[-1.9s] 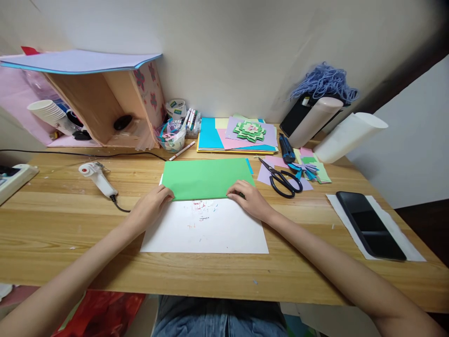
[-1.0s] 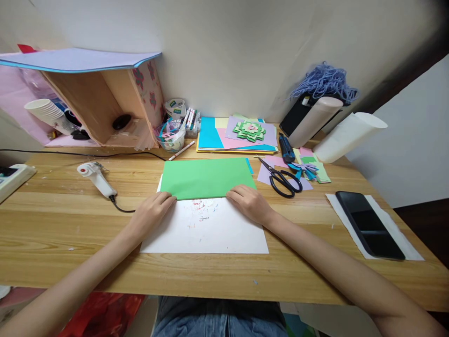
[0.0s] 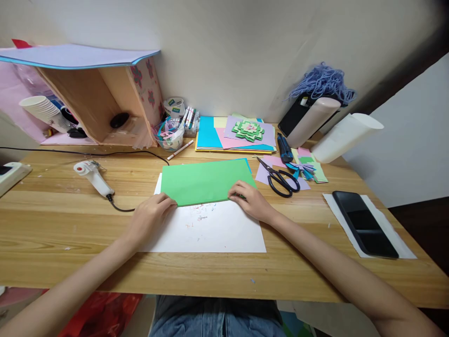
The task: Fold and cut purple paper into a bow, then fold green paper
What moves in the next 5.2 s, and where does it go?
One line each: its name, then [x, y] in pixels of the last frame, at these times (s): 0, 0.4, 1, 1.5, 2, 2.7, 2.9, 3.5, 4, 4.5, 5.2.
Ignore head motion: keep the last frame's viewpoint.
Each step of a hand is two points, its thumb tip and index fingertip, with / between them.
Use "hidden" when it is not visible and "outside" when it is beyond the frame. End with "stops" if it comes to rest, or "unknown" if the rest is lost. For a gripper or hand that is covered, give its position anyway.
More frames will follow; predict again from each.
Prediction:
left hand: [171, 207]/[174, 208] [178, 209]/[175, 210] [177, 210]/[175, 213] [174, 212]/[176, 215] [176, 213]/[174, 214] [205, 198]/[209, 200] [205, 198]/[209, 197] [212, 203]/[211, 203] [214, 204]/[211, 205] [217, 206]/[215, 204] [216, 207]/[212, 207]
right hand: [232, 196]/[230, 199] [232, 198]/[230, 201] [232, 200]/[232, 203] [232, 201]/[232, 203] [232, 203]/[232, 204] [234, 197]/[229, 197] [233, 198]/[230, 198] [230, 200]/[229, 202] [229, 202]/[229, 203] [229, 204]/[228, 205] [227, 207]/[227, 208]

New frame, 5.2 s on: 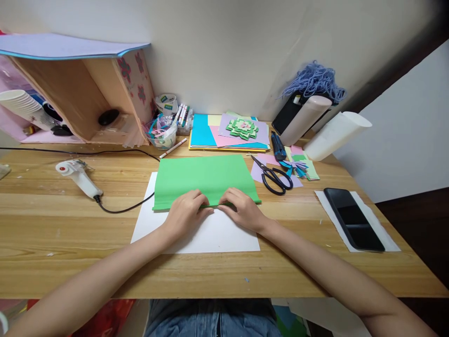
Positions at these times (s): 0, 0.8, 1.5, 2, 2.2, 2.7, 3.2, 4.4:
left hand: [210, 207]/[206, 207] [208, 208]/[206, 211] [206, 212]/[206, 214] [204, 208]/[206, 210] [203, 208]/[206, 210] [201, 207]/[201, 211] [191, 208]/[187, 212] [165, 213]/[160, 213]
right hand: [220, 206]/[221, 207] [220, 209]/[221, 211] [222, 212]/[220, 212] [222, 209]/[221, 211] [221, 208]/[222, 211] [223, 207]/[222, 211] [225, 206]/[227, 208] [237, 204]/[246, 204]

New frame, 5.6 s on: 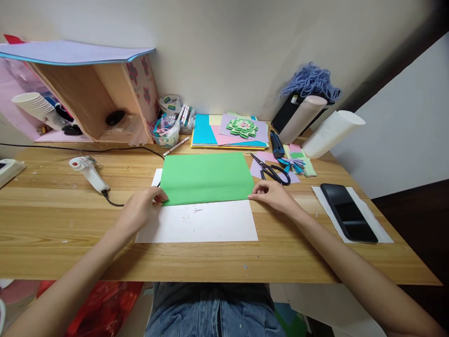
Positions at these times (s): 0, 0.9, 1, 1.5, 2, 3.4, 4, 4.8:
left hand: [158, 204]/[166, 201] [162, 204]/[159, 202] [162, 204]/[159, 202] [162, 203]/[158, 201] [169, 205]/[180, 201] [210, 201]/[210, 205] [213, 201]/[212, 203] [212, 200]/[207, 203]
right hand: [247, 196]/[254, 197] [182, 233]/[181, 204] [188, 231]/[186, 203] [236, 219]/[230, 197] [256, 210]/[248, 195] [221, 201]/[220, 202] [221, 200]/[223, 201] [230, 198]/[238, 197]

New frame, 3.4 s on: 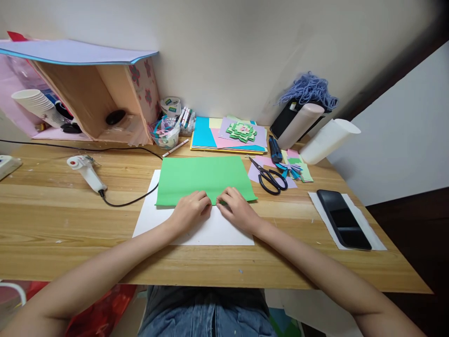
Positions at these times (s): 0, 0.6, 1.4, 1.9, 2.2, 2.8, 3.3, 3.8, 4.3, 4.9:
left hand: [207, 204]/[208, 208] [211, 204]/[209, 205] [210, 203]/[205, 206] [212, 204]/[222, 203] [231, 203]/[232, 206] [231, 200]/[228, 204] [229, 201]/[228, 204] [232, 201]/[228, 203] [222, 202]/[218, 203] [187, 207]/[186, 209]
right hand: [219, 204]/[217, 205] [218, 203]/[221, 204] [228, 201]/[236, 201] [241, 202]/[240, 204] [240, 204]/[239, 208] [239, 201]/[244, 201] [249, 200]/[254, 200] [251, 199]/[256, 199] [234, 207]/[229, 207] [231, 206]/[228, 209]

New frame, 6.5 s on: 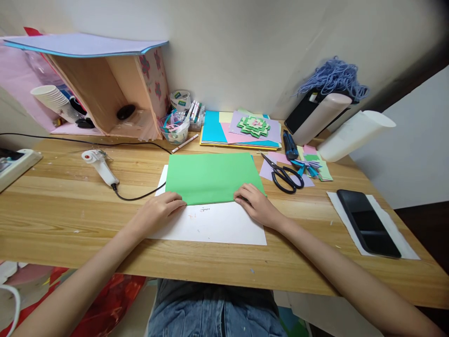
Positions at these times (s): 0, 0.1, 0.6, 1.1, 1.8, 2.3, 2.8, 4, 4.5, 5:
left hand: [181, 206]/[185, 209] [181, 206]/[184, 209] [181, 200]/[179, 202] [177, 199]/[171, 202] [177, 206]/[180, 204] [178, 201]/[179, 202] [178, 199]/[176, 201] [175, 198]/[172, 201] [172, 198]/[174, 198] [192, 209]/[195, 200]
right hand: [237, 199]/[235, 202] [238, 199]/[235, 202] [237, 198]/[234, 200] [238, 198]/[234, 201] [240, 201]/[237, 202] [239, 197]/[236, 199] [236, 190]/[238, 193] [240, 194]/[237, 196] [242, 197]/[236, 195] [242, 197]/[240, 200]

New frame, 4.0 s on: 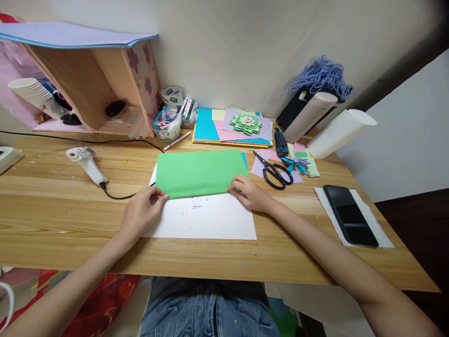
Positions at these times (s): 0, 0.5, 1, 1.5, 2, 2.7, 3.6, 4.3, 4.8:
left hand: [167, 196]/[164, 199] [163, 196]/[166, 197] [183, 207]/[187, 198] [231, 222]/[223, 193] [221, 219]/[213, 193] [182, 217]/[172, 194] [177, 216]/[169, 195] [175, 217]/[168, 195] [176, 209]/[165, 197]
right hand: [232, 191]/[228, 193] [233, 194]/[228, 192] [233, 194]/[232, 196] [232, 195]/[232, 197] [232, 195]/[231, 196] [233, 195]/[231, 195] [218, 213]/[214, 192] [247, 202]/[239, 189] [247, 197]/[245, 189]

